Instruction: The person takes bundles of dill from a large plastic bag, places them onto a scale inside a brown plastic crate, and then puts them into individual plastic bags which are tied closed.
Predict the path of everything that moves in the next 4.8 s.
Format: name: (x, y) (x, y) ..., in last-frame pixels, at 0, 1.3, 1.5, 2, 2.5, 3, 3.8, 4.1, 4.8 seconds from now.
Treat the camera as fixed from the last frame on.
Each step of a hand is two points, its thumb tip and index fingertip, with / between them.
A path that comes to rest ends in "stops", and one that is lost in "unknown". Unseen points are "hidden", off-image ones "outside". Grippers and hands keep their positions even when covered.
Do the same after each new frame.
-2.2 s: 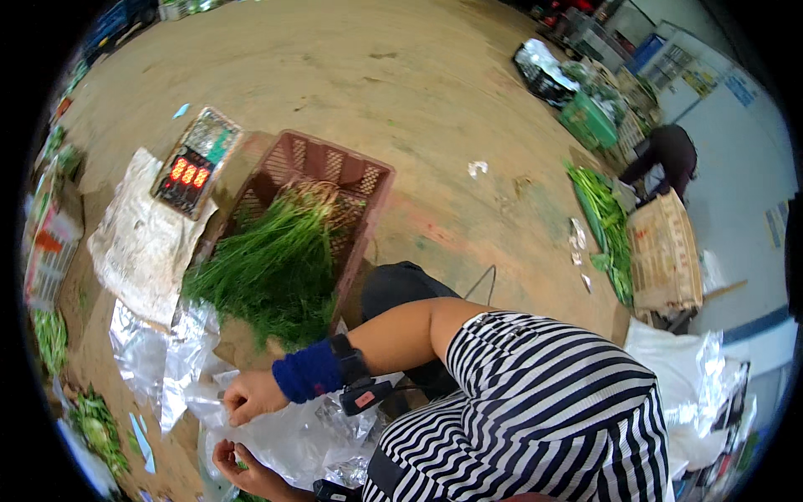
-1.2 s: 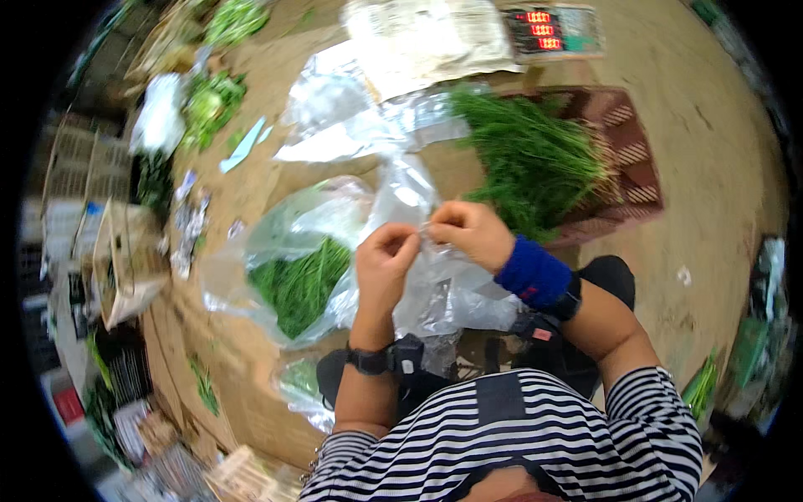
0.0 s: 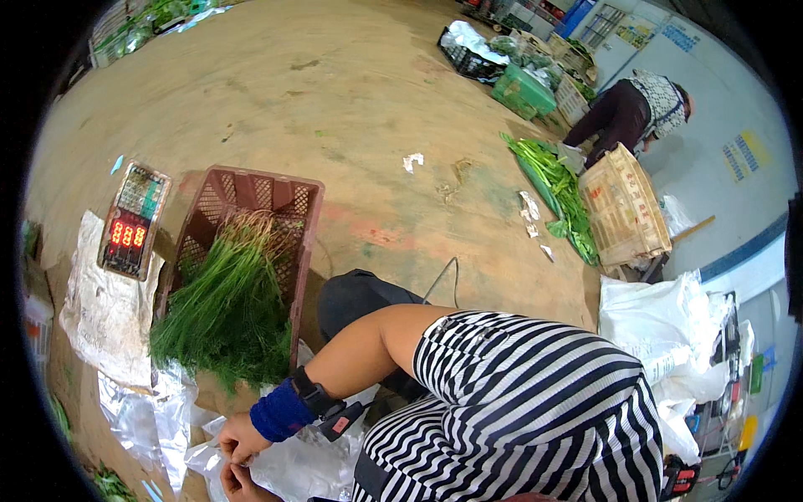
clear plastic bag: (291, 467) (292, 466) (284, 476) (280, 465) (296, 483) (280, 481) (235, 457) (226, 471) (240, 497)
left hand: (229, 462)/(230, 458) (228, 471)/(231, 470) (228, 475)/(229, 474) (245, 479)/(244, 478) (252, 479)/(250, 480) outside outside outside outside
right hand: (238, 462)/(238, 458) (251, 462)/(249, 452) (253, 474)/(248, 460) outside (269, 480)/(261, 465) (233, 450)/(233, 437) (195, 294)/(181, 278) (185, 334)/(143, 320) (136, 325)/(121, 326)

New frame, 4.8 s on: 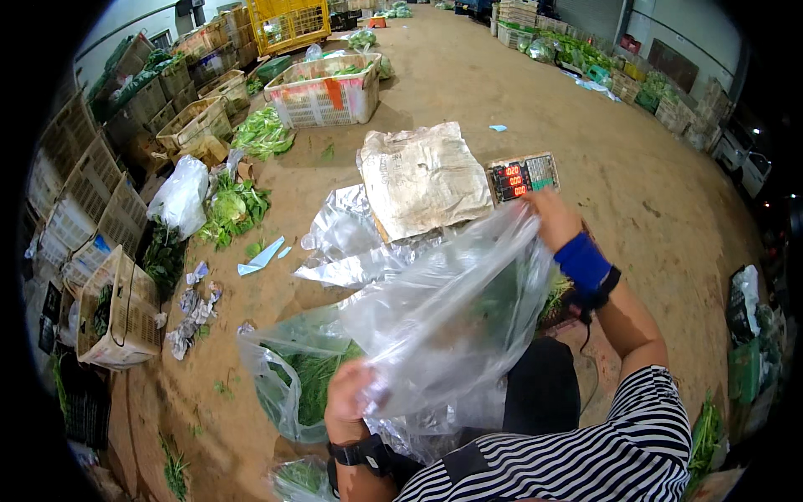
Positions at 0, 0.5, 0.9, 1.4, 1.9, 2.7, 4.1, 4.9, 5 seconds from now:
clear plastic bag: (445, 320) (370, 323) (363, 339) (367, 398) (358, 422) (376, 441) (379, 416) (430, 325) (429, 277)
bunch of dill: (517, 275) (517, 275) (517, 275) (517, 275) (504, 287) (496, 300) (500, 298) (511, 288) (504, 286)
left hand: (356, 363)/(367, 352) (306, 361)/(308, 349) (312, 374)/(317, 364) (323, 467)/(319, 451) (342, 489)/(334, 473) outside/(357, 497) (381, 429)/(357, 421) (527, 291)/(521, 295) (533, 288)/(531, 296)
right hand: (535, 212)/(527, 200) (569, 248)/(569, 203) (531, 293)/(521, 249) (535, 301)/(521, 266) (532, 301)/(516, 272) (526, 291)/(512, 268) (557, 296)/(536, 272) (530, 258)/(529, 261) (526, 254)/(526, 256)

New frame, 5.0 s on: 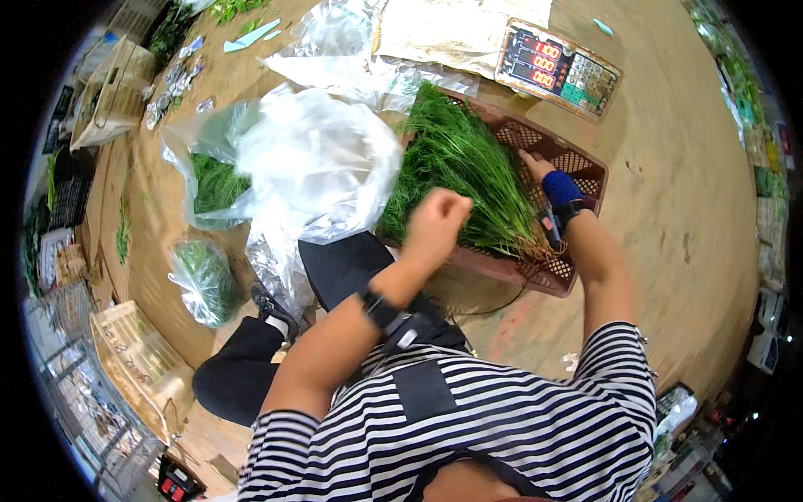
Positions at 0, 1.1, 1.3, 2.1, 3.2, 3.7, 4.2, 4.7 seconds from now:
clear plastic bag: (320, 166) (320, 166) (320, 166) (320, 166) (320, 166) (320, 166) (320, 166) (361, 79)
bunch of dill: (467, 169) (486, 171) (486, 161) (493, 167) (586, 178) (544, 161) (531, 197) (563, 208)
left hand: (454, 198)/(453, 205) (499, 195)/(492, 206) (500, 190)/(482, 194) (520, 196)/(489, 189) (508, 254)/(500, 208) (475, 233)/(480, 206) (502, 245)/(456, 242) (341, 78)/(343, 82)
right hand: (518, 155)/(523, 158) (516, 190)/(509, 200) (512, 194)/(508, 203) (550, 203)/(540, 208) (566, 283)/(546, 273) (540, 276)/(519, 265) (526, 273)/(505, 262) (545, 286)/(526, 274)

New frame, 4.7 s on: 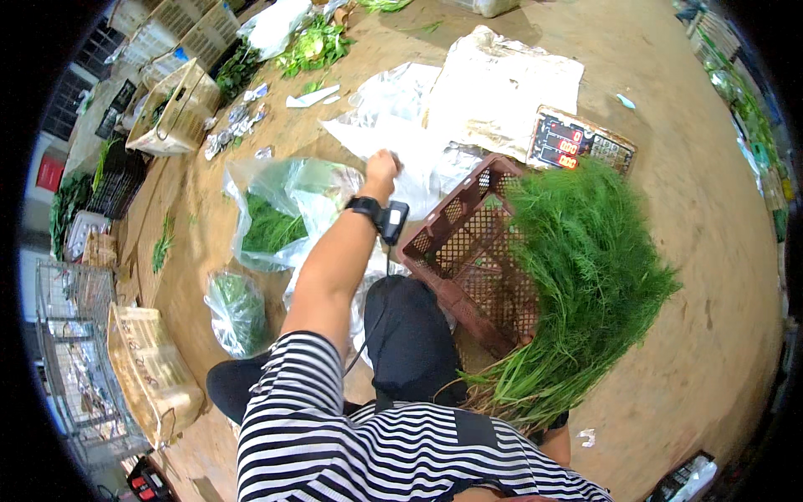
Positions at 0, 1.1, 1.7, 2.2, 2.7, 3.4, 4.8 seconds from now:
clear plastic bag: (412, 157) (318, 233) (294, 201) (298, 265) (325, 257) (254, 299) (268, 321)
bunch of dill: (583, 282) (502, 228) (459, 232) (401, 281) (356, 249) (303, 249) (271, 297)
left hand: (394, 153)/(395, 157) (266, 213)/(262, 219) (251, 157)/(250, 173) (312, 271)/(321, 252) (382, 359)/(382, 341) (281, 358)/(277, 354) (232, 378)/(232, 387)
right hand: (564, 355)/(547, 345) (530, 309)/(513, 302) (499, 304)/(482, 296) (395, 287)/(387, 284) (354, 248)/(351, 254) (292, 253)/(320, 257) (309, 217)/(305, 208)

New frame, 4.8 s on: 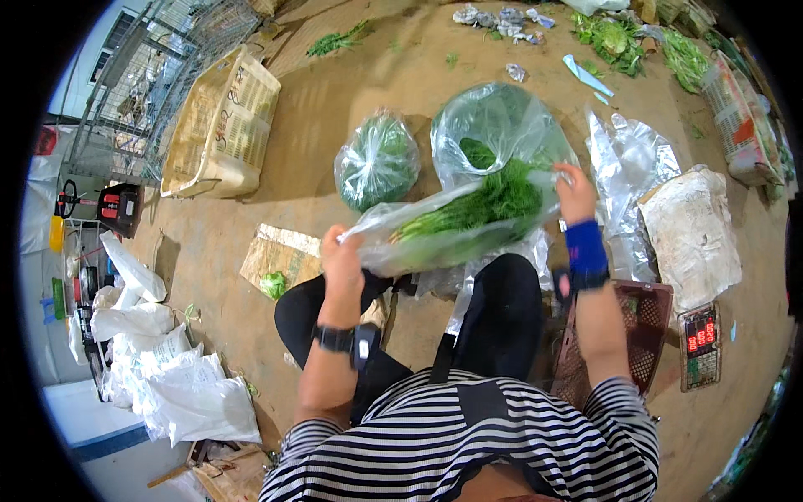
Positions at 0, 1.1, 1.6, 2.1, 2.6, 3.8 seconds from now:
clear plastic bag: (452, 226) (612, 379) (650, 382) (626, 394) (596, 397) (588, 368)
bunch of dill: (477, 211) (632, 387) (657, 379) (628, 392) (590, 406) (586, 375)
left hand: (356, 233)/(349, 242) (395, 279)/(443, 262) (588, 466)/(590, 435) (575, 474)/(586, 445) (566, 358)/(557, 362) (550, 427)/(538, 415)
right hand: (558, 187)/(559, 176) (700, 391)/(691, 369) (600, 433)/(628, 414) (582, 443)/(595, 419) (595, 446)/(593, 443) (639, 346)/(646, 332)

